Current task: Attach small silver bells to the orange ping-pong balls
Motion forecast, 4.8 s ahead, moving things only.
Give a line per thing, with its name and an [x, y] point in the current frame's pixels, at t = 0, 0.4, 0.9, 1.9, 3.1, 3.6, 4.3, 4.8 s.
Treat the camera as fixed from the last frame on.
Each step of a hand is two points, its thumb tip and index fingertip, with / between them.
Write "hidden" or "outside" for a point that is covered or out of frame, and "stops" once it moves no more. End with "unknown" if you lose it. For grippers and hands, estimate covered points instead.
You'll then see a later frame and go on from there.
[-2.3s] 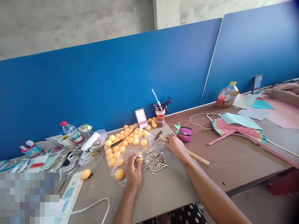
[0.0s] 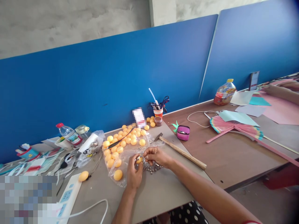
right hand: [145, 158]/[144, 157] [145, 160]/[144, 160] [145, 161]/[144, 160] [145, 161]/[145, 160] [152, 157]/[148, 160] [148, 161]/[148, 164] [150, 160]/[147, 163] [158, 141]/[155, 141]

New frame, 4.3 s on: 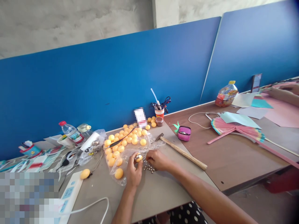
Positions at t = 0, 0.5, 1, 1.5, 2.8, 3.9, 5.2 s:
wooden-handled hammer: [182, 151] [182, 151] [181, 151] [169, 150] [174, 148] [181, 152] [181, 152]
right hand: [150, 160]/[148, 162] [159, 141]/[156, 141] [170, 142]/[169, 142] [159, 146]/[156, 149] [161, 142]/[158, 141] [159, 149]/[156, 151] [149, 156]/[147, 156]

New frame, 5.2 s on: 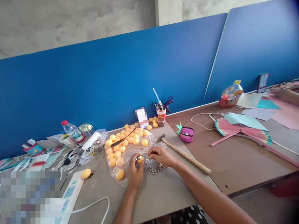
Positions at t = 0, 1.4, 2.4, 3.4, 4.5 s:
wooden-handled hammer: [184, 154] [184, 154] [184, 154] [184, 154] [167, 159]
right hand: [150, 157]/[149, 157] [147, 161]/[146, 160] [146, 161]/[148, 161] [165, 142]/[163, 141] [155, 154]/[156, 158]

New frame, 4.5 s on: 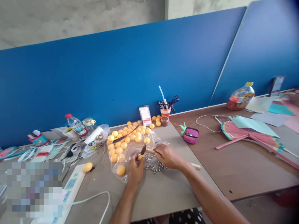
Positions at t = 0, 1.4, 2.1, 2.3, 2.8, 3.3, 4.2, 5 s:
wooden-handled hammer: [170, 158] [186, 155] stops
right hand: [158, 152]/[158, 157] [172, 143]/[172, 143] [156, 164]/[153, 166] [155, 164]/[154, 166] [153, 153]/[149, 154] [152, 156]/[150, 154] [148, 158]/[148, 158] [146, 159]/[150, 158]

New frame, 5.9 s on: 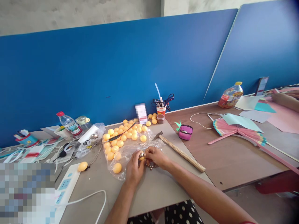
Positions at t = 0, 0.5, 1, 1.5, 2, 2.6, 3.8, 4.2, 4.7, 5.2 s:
right hand: [142, 155]/[146, 156] [152, 152]/[150, 153] [154, 155]/[151, 156] [155, 157]/[154, 159] [147, 155]/[147, 155] stops

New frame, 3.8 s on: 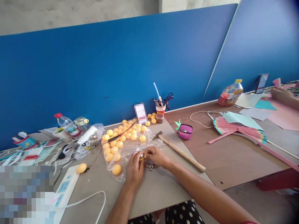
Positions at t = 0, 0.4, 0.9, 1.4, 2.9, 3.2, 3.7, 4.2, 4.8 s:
wooden-handled hammer: [180, 151] [180, 151] [180, 151] [180, 151] [166, 153] [164, 155] [170, 149] [178, 151] [178, 153]
left hand: [142, 159]/[143, 152] [141, 159]/[143, 152] [141, 159]/[142, 152] [141, 159]/[143, 152] [139, 156]/[135, 150] [139, 156]/[135, 149] [136, 157]/[137, 150] [137, 156]/[140, 153] [139, 157]/[140, 152]
right hand: [145, 157]/[146, 157] [145, 157]/[146, 157] [145, 157]/[146, 156] [145, 156]/[146, 155] [156, 147]/[157, 152] [154, 151]/[154, 155] [159, 141]/[157, 143] [165, 140]/[165, 141] [153, 154]/[150, 157]

